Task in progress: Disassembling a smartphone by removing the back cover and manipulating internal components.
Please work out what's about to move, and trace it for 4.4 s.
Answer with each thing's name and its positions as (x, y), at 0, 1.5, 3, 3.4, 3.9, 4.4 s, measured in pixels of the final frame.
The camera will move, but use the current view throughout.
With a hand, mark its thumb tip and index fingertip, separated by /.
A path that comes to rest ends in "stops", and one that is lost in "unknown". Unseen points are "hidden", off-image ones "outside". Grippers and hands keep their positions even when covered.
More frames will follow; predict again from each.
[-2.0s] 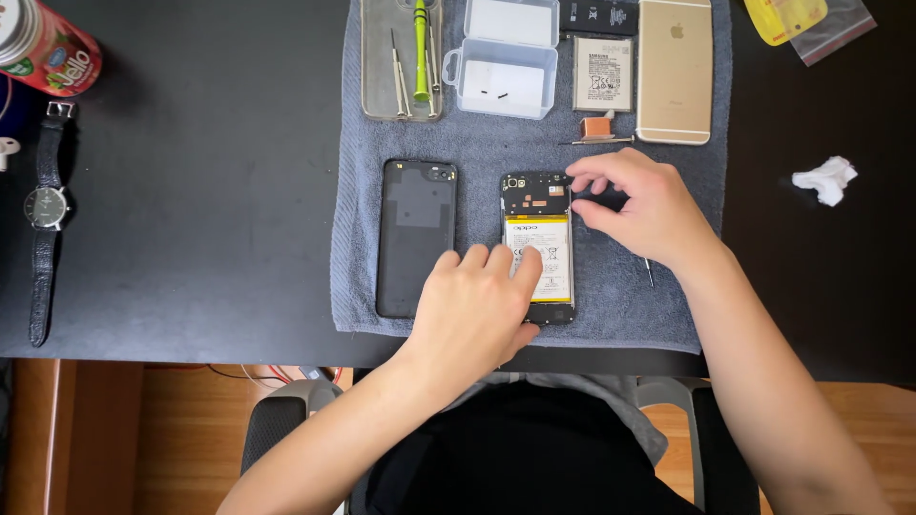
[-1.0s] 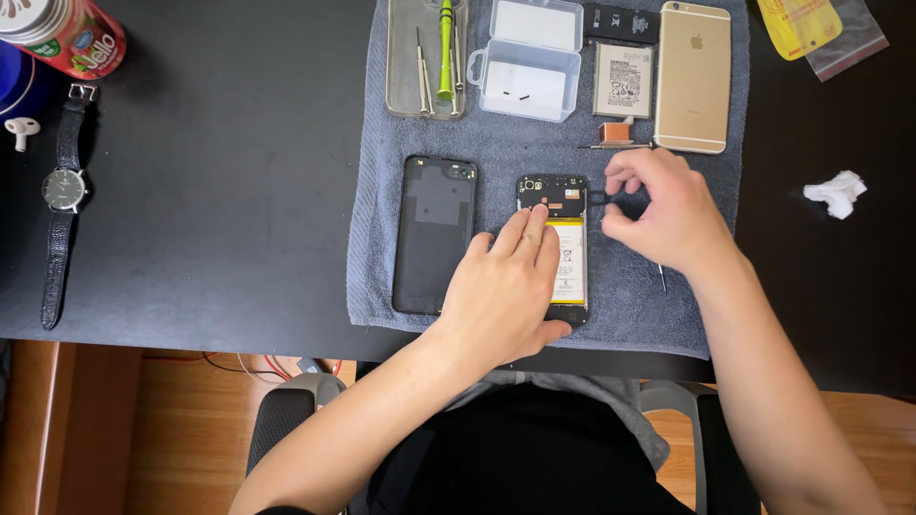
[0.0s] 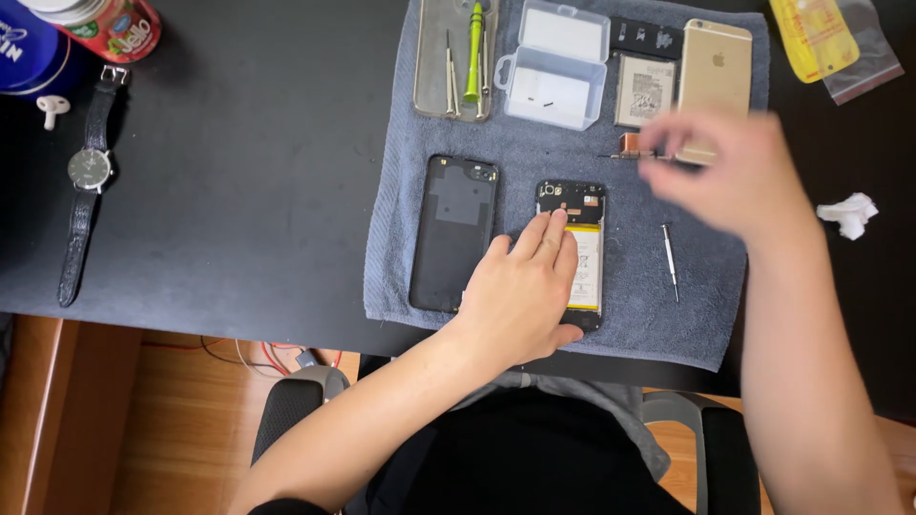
white and yellow phone battery: (582, 267) (582, 267) (598, 236) (613, 228) (636, 214) (547, 33)
left hand: (573, 335)/(566, 235) (566, 306)/(596, 204) (560, 293)/(643, 219) (578, 298)/(630, 212) (534, 234)/(532, 166) (490, 205)/(496, 165)
right hand: (647, 167)/(642, 147) (595, 319)/(596, 236) (594, 301)/(608, 290) (594, 278)/(593, 280) (679, 215)/(667, 221) (589, 25)/(580, 31)

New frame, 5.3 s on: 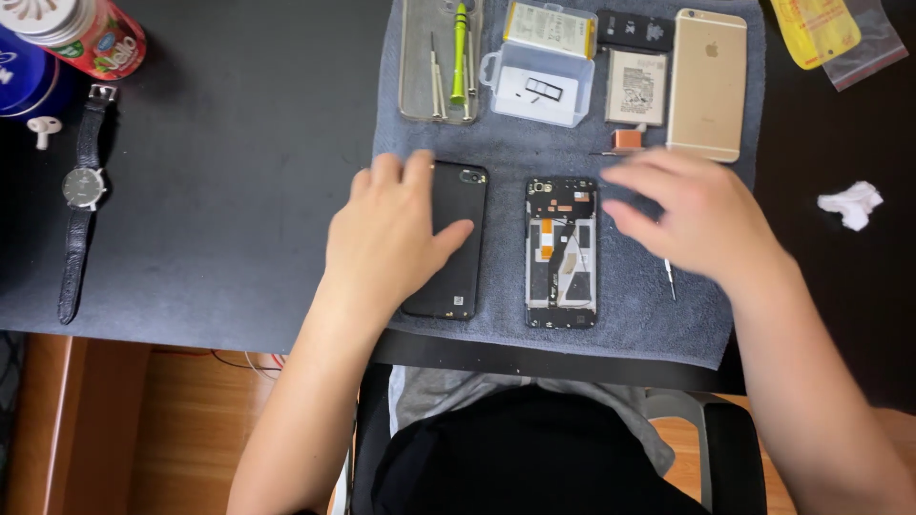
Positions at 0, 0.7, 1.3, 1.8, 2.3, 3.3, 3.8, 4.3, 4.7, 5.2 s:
small silver screwdriver: (670, 272) (667, 249) (672, 244) (708, 194) (662, 147) (648, 150) (647, 154) stops
left hand: (470, 227)/(428, 164) (503, 239)/(439, 148) (590, 321)/(571, 227) (610, 348)/(589, 246) (596, 324)/(586, 312) (604, 329)/(598, 303) stops
right hand: (614, 203)/(606, 176) (659, 254)/(648, 217) (667, 258)/(656, 233) (694, 205)/(696, 178) (650, 146)/(672, 121) (645, 147)/(668, 132) (646, 148)/(670, 132) (646, 149)/(670, 134) (645, 150)/(668, 137) (637, 155)/(666, 146)

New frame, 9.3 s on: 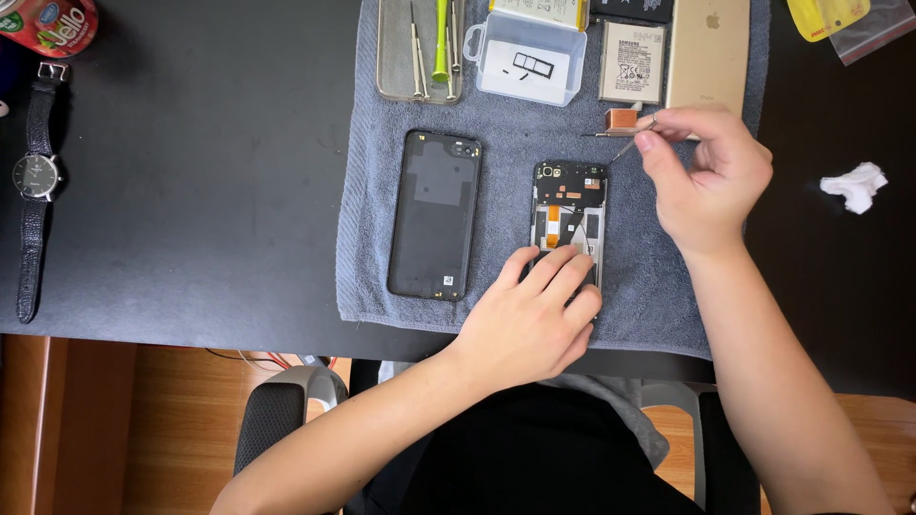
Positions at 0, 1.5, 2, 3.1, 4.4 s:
small silver screwdriver: (634, 140) (629, 139) (630, 139) (636, 138) (692, 108)
left hand: (588, 326)/(586, 295) (589, 326)/(584, 296) (588, 327)/(584, 295) (590, 324)/(587, 295) (622, 165)/(629, 174)
right hand: (644, 126)/(659, 120) (634, 131)/(655, 114) (636, 132)/(651, 112) (629, 139)/(652, 110) (685, 113)/(719, 75)

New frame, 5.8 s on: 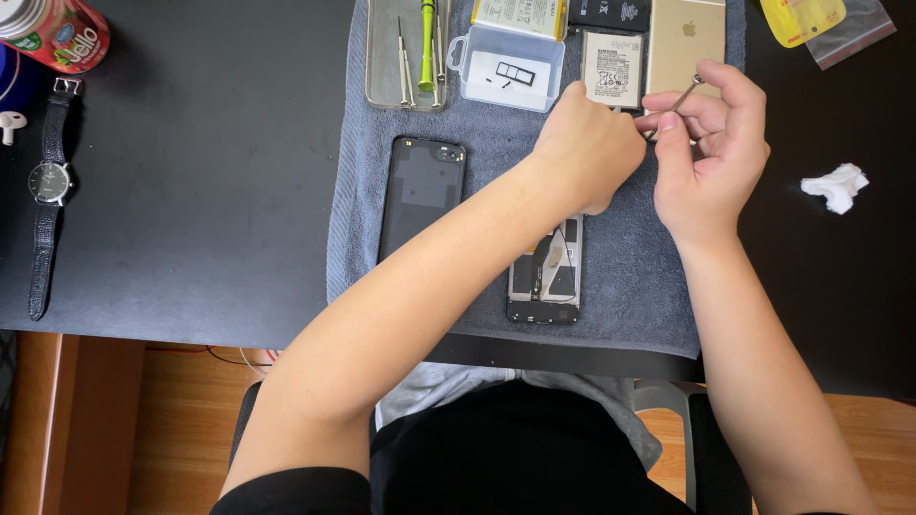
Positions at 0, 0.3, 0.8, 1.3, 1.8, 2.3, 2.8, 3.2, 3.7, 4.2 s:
small silver screwdriver: (670, 113) (669, 115) (665, 118) (666, 117) (668, 115) (656, 121) (599, 173) (597, 178) stops
left hand: (601, 177)/(613, 165) (596, 140)/(601, 128) (551, 133)/(560, 143) (585, 134)/(589, 147) (552, 107)/(556, 87) (526, 114)/(522, 110) (544, 260)/(544, 243) (561, 329)/(566, 290) (562, 324)/(566, 289) (510, 222)/(495, 210)
right hand: (670, 113)/(704, 74) (671, 114)/(701, 74) (667, 114)/(694, 77) (667, 115)/(697, 79) (668, 116)/(694, 78) (653, 124)/(677, 93) (602, 168)/(608, 136) (598, 173)/(611, 149) (596, 170)/(612, 151) (594, 172)/(612, 161)

